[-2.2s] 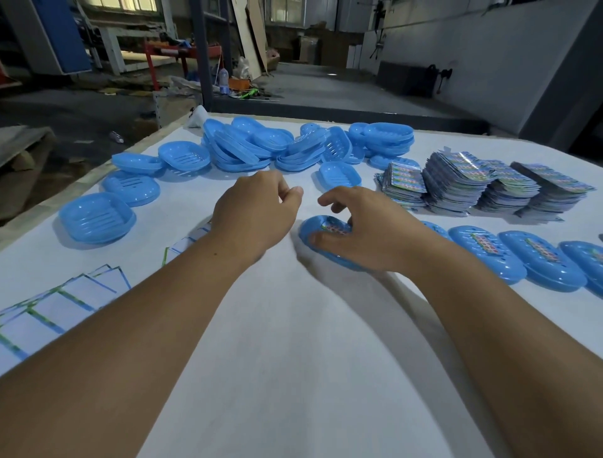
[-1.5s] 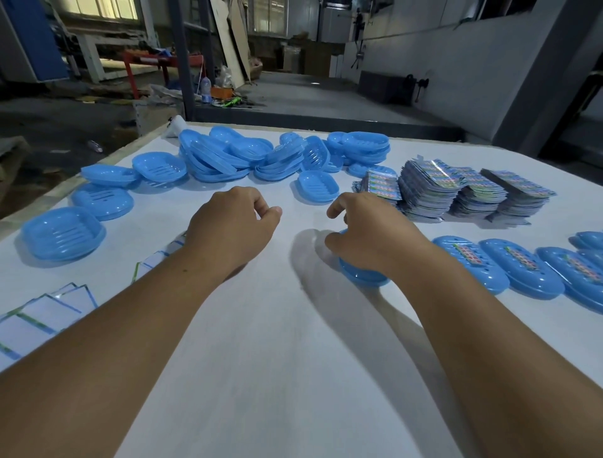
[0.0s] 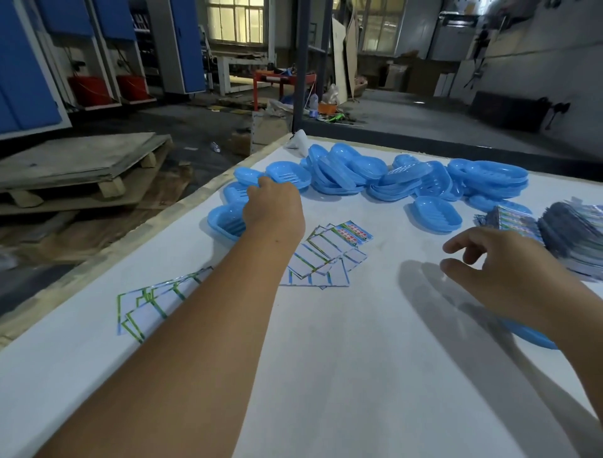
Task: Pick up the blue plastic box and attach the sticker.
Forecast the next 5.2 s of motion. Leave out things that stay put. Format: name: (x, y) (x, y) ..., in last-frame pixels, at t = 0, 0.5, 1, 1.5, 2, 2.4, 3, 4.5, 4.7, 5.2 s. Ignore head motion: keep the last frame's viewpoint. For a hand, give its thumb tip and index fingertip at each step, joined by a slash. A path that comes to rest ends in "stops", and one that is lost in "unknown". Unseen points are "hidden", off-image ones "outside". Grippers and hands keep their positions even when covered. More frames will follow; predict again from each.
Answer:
blue slotted soap box: (231, 222) (370, 181) (421, 236) (426, 265) (424, 272) (421, 272) (433, 280) stops
white sticker backing sheet: (337, 242) (337, 242) (339, 241) (342, 241) (344, 241) (348, 234) (428, 214) (441, 242) stops
small colorful sticker: (347, 236) (347, 236) (347, 236) (347, 236) (347, 236) (351, 233) (432, 209) hidden hidden hidden
left hand: (285, 216)/(279, 193) (344, 183)/(367, 174) (387, 202)/(398, 188) (378, 213)/(390, 213) (351, 243)/(325, 219) (353, 238)/(337, 223) (411, 195)/(416, 200) (429, 224)/(436, 230) stops
right hand: (441, 260)/(443, 251) (440, 247)/(441, 233) (417, 268)/(430, 201) (418, 287)/(421, 245) (420, 287)/(419, 255) (417, 286)/(416, 250) (433, 215)/(430, 226) (447, 228)/(437, 228) (446, 226)/(437, 234) (445, 228)/(436, 232)

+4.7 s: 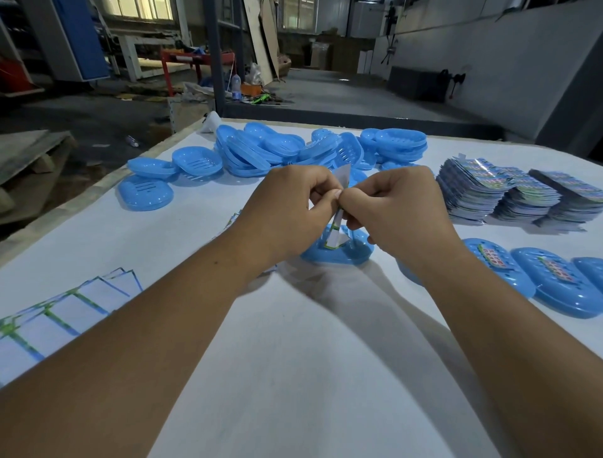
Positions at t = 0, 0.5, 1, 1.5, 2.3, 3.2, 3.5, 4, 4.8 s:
white sticker backing sheet: (336, 209) (334, 210) (333, 213) (336, 215) (328, 199) (240, 240) (238, 238) (234, 229) (234, 229)
left hand: (332, 192)/(340, 199) (333, 189)/(340, 197) (337, 195)/(341, 203) (337, 195)/(339, 203) (310, 181)/(310, 195) (226, 213)/(210, 216) (321, 172)/(318, 184) (342, 188)/(345, 195) (330, 192)/(321, 210)
right hand: (345, 192)/(338, 202) (344, 194)/(336, 200) (345, 195)/(338, 201) (347, 195)/(341, 207) (359, 194)/(355, 200) (362, 196)/(355, 203) (357, 192)/(356, 204) (349, 190)/(350, 205) (363, 194)/(363, 214)

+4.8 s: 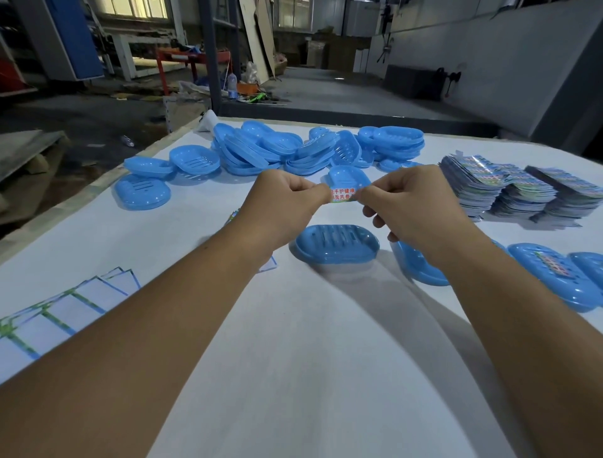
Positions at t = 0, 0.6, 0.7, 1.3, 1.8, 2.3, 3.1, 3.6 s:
blue slotted soap box: (336, 244) (336, 244) (336, 244) (336, 244) (336, 244) (336, 244) (336, 250) (386, 267)
small colorful sticker: (343, 195) (339, 230) (339, 232) (339, 234) (339, 237) (338, 238) (340, 239) hidden
left hand: (328, 189)/(320, 207) (333, 225)/(308, 237) (334, 227)/(311, 240) (340, 227)/(310, 236) (333, 223)/(305, 223) (332, 224)/(304, 231) (317, 184)/(301, 202) (321, 198)/(302, 212)
right hand: (361, 191)/(361, 211) (343, 225)/(364, 242) (345, 229)/(365, 245) (345, 231)/(365, 249) (344, 225)/(379, 231) (339, 223)/(374, 226) (317, 261)/(310, 211) (343, 246)/(351, 204)

